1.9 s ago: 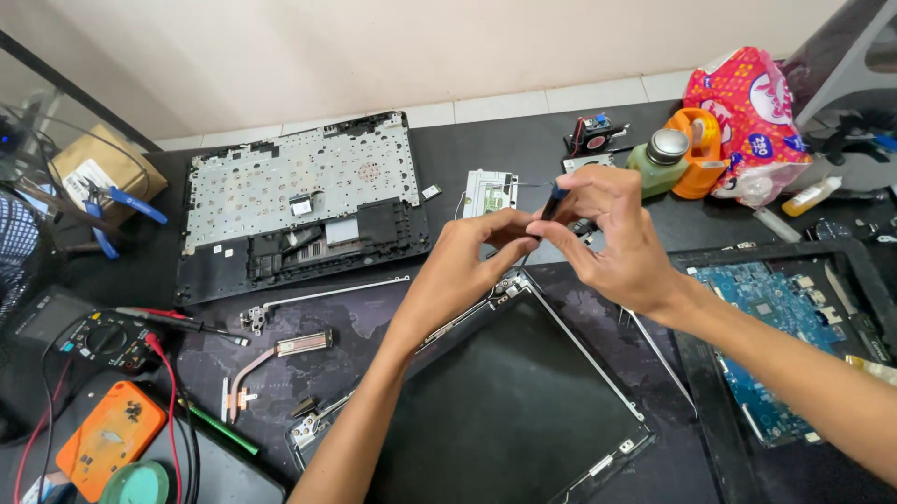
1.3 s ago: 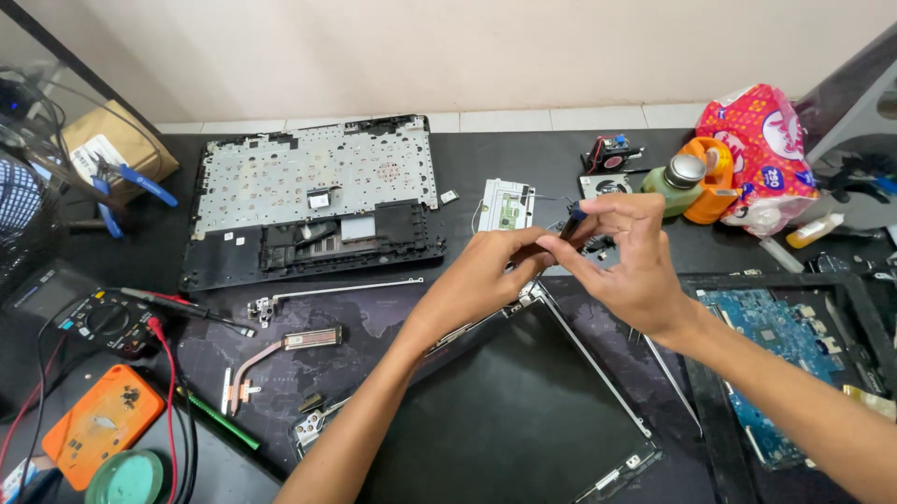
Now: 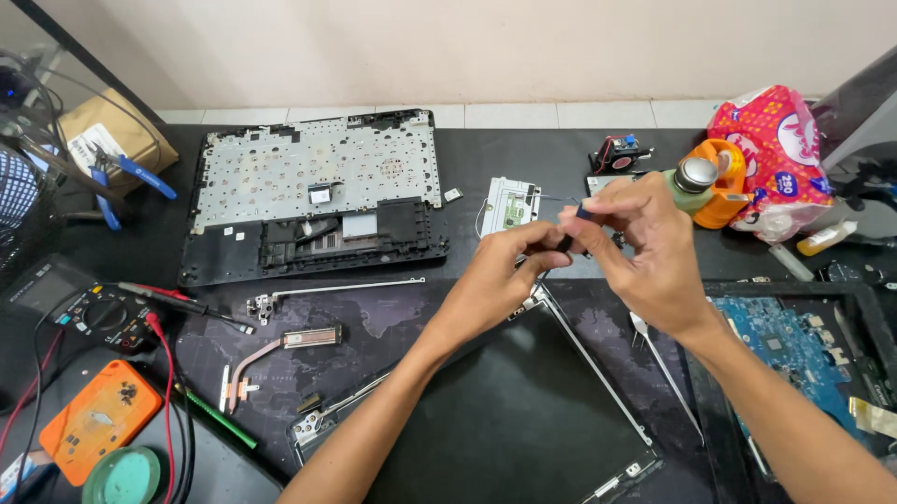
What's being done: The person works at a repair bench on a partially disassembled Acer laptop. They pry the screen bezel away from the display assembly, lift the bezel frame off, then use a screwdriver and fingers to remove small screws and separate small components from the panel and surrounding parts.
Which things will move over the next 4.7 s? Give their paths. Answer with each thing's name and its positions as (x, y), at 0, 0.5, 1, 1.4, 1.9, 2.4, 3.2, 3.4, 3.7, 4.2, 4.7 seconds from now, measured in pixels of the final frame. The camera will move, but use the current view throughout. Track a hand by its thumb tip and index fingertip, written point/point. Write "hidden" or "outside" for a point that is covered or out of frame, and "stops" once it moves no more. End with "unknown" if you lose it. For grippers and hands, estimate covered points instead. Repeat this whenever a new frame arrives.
blue and black precision screwdriver: (566, 241) (562, 241) (567, 237) (568, 241) (562, 250) (586, 222) (592, 253) (607, 232) (660, 211) (669, 188) (567, 244)
left hand: (557, 258)/(567, 240) (568, 268)/(567, 251) (569, 262)/(570, 239) (569, 270)/(565, 251) (537, 284)/(539, 271) (536, 295)/(530, 284) (546, 265)/(544, 274) (545, 263)/(558, 262) (541, 259)/(554, 256) (530, 247)/(537, 242) (521, 248)/(527, 240)
right hand: (577, 228)/(604, 206) (579, 240)/(600, 219) (584, 230)/(597, 206) (584, 233)/(598, 210) (574, 243)/(597, 213) (601, 213)/(625, 158) (554, 273)/(565, 250) (579, 254)/(589, 233) (643, 230)/(648, 219) (655, 208)/(663, 190) (572, 249)/(601, 206)

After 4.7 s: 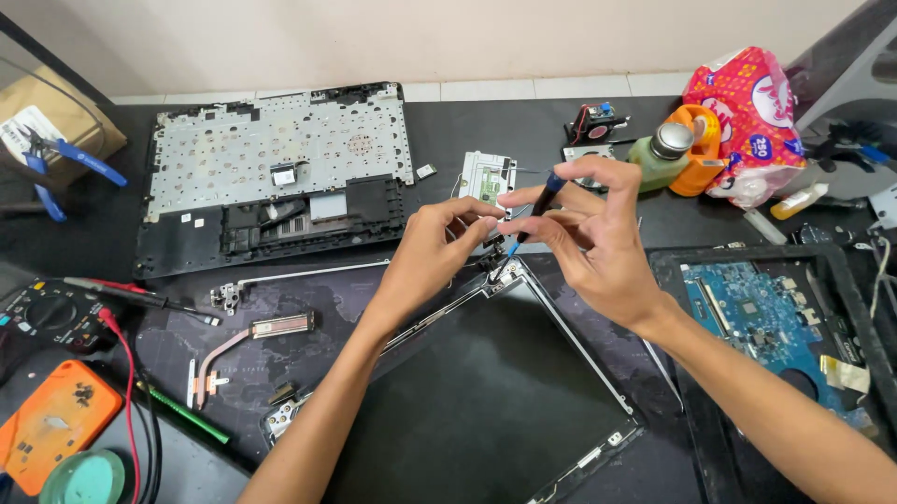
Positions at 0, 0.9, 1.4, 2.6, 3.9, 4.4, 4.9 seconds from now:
blue and black precision screwdriver: (534, 216) (513, 231) (504, 231) (498, 221) (542, 196) (601, 135) (553, 237)
left hand: (489, 223)/(496, 214) (494, 262)/(511, 245) (490, 249)/(521, 236) (501, 252)/(502, 238) (500, 286)/(503, 253) (494, 248)/(495, 245) (513, 242)/(513, 221)
right hand: (539, 220)/(566, 174) (500, 245)/(542, 203) (511, 215)/(536, 187) (510, 211)/(515, 184) (561, 171)/(603, 118) (628, 138)/(627, 85) (524, 263)/(532, 234)

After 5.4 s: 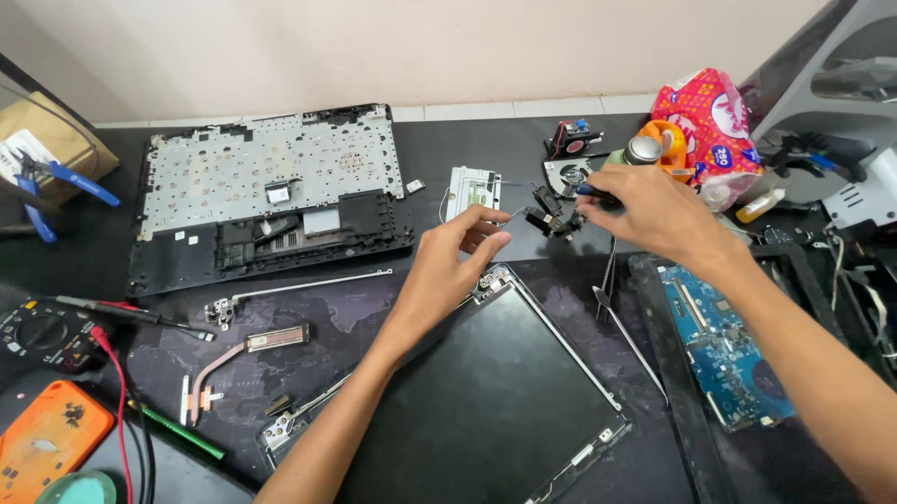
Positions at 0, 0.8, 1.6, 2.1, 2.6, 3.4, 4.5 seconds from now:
blue and black precision screwdriver: (603, 197) (597, 254) (564, 293) hidden hidden hidden hidden
metal laptop hinge with long arm: (555, 332) (557, 329) (534, 364) (502, 389) (427, 380) (317, 328) (326, 349)
left hand: (505, 241)/(504, 219) (488, 248)/(488, 233) (438, 275)/(442, 252) (433, 290)/(435, 267) (439, 305)/(440, 296) (421, 298)/(412, 291) (420, 291)/(416, 290)
right hand: (580, 213)/(588, 195) (586, 241)/(574, 223) (544, 272)/(542, 247) (461, 324)/(444, 294) (456, 291)/(459, 257) (465, 327)/(431, 286) (443, 317)/(443, 305)

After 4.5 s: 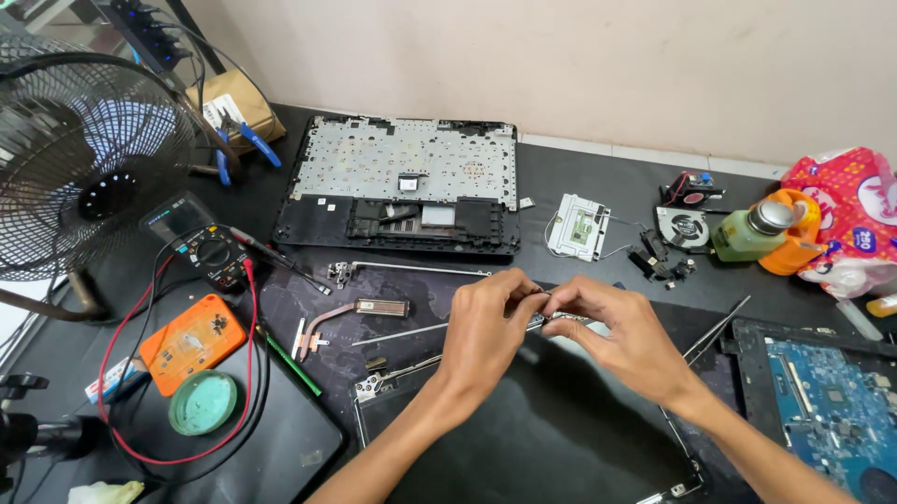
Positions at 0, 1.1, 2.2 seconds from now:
metal laptop hinge with long arm: (442, 326) (559, 311) (567, 244)
left hand: (537, 295)/(533, 294) (549, 312)/(550, 299) (350, 279)/(352, 268)
right hand: (552, 325)/(552, 313) (558, 330)/(559, 302) (600, 267)/(601, 250)

